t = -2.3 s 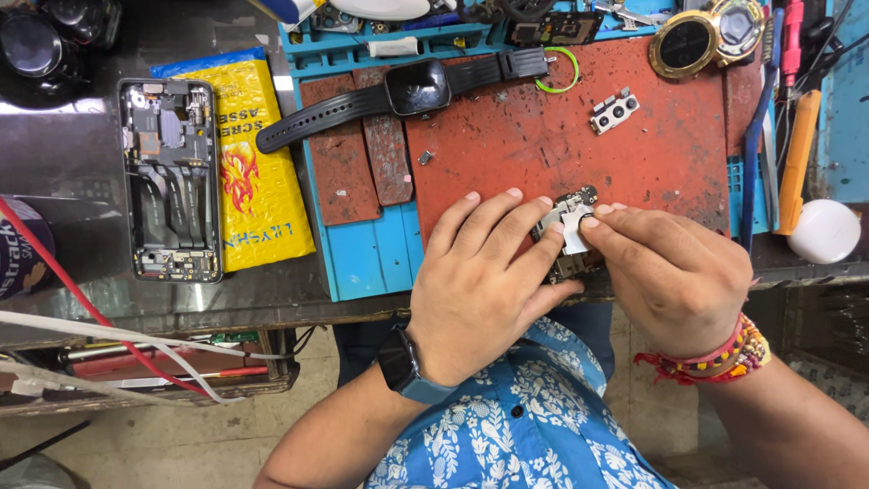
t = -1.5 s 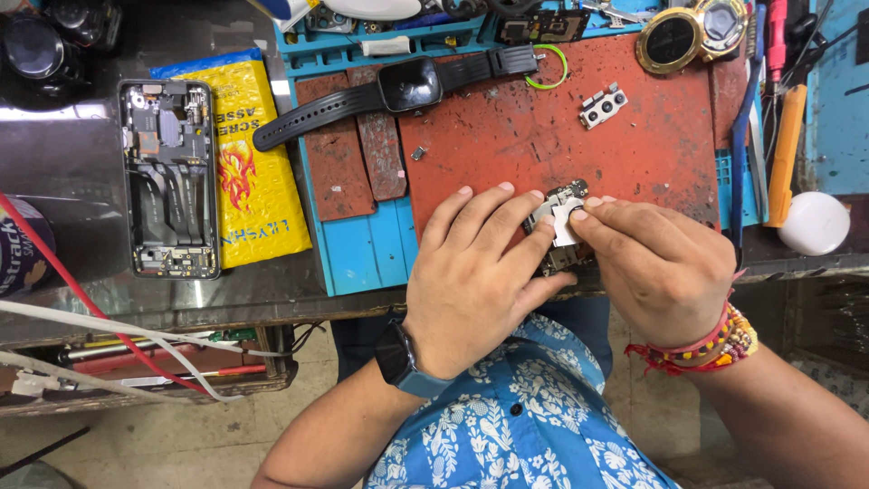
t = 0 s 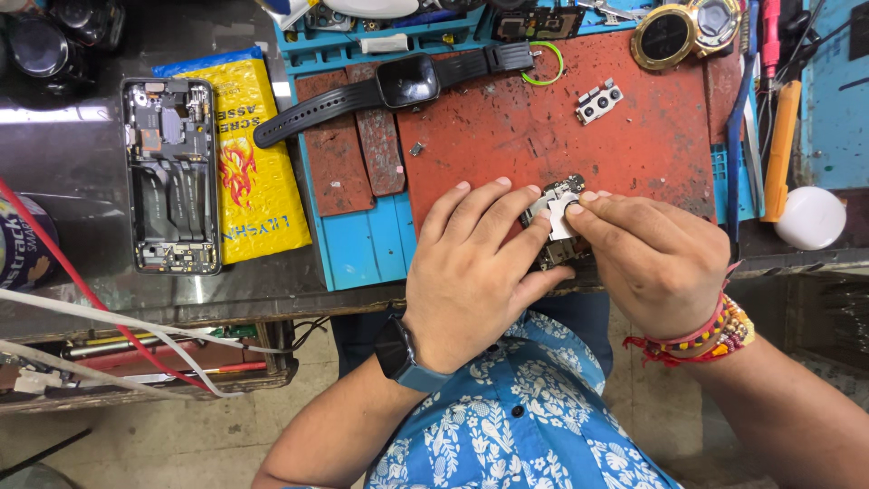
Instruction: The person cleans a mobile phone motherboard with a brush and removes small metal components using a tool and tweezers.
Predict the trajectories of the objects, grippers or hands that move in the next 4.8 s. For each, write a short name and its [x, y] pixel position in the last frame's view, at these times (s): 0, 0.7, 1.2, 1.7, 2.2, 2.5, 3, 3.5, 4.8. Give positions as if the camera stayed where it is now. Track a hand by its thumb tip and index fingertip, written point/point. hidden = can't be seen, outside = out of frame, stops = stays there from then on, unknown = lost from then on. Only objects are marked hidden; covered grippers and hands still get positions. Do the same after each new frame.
flat metal pry tool with blue sticker: [562, 219] [568, 217] [690, 149] [667, 150] stops
long steel tweezers: [754, 152] [754, 152] [754, 152] [754, 152] [774, 128] [749, 160] [692, 232] [671, 234] [649, 246]
right hand: [596, 223]/[574, 206] [603, 220]/[588, 206] [683, 158]/[707, 115] [778, 142]/[800, 120] [769, 161]/[784, 134] [810, 180]/[834, 145] [630, 222]/[659, 222] [619, 234]/[644, 237] [604, 229]/[631, 242]

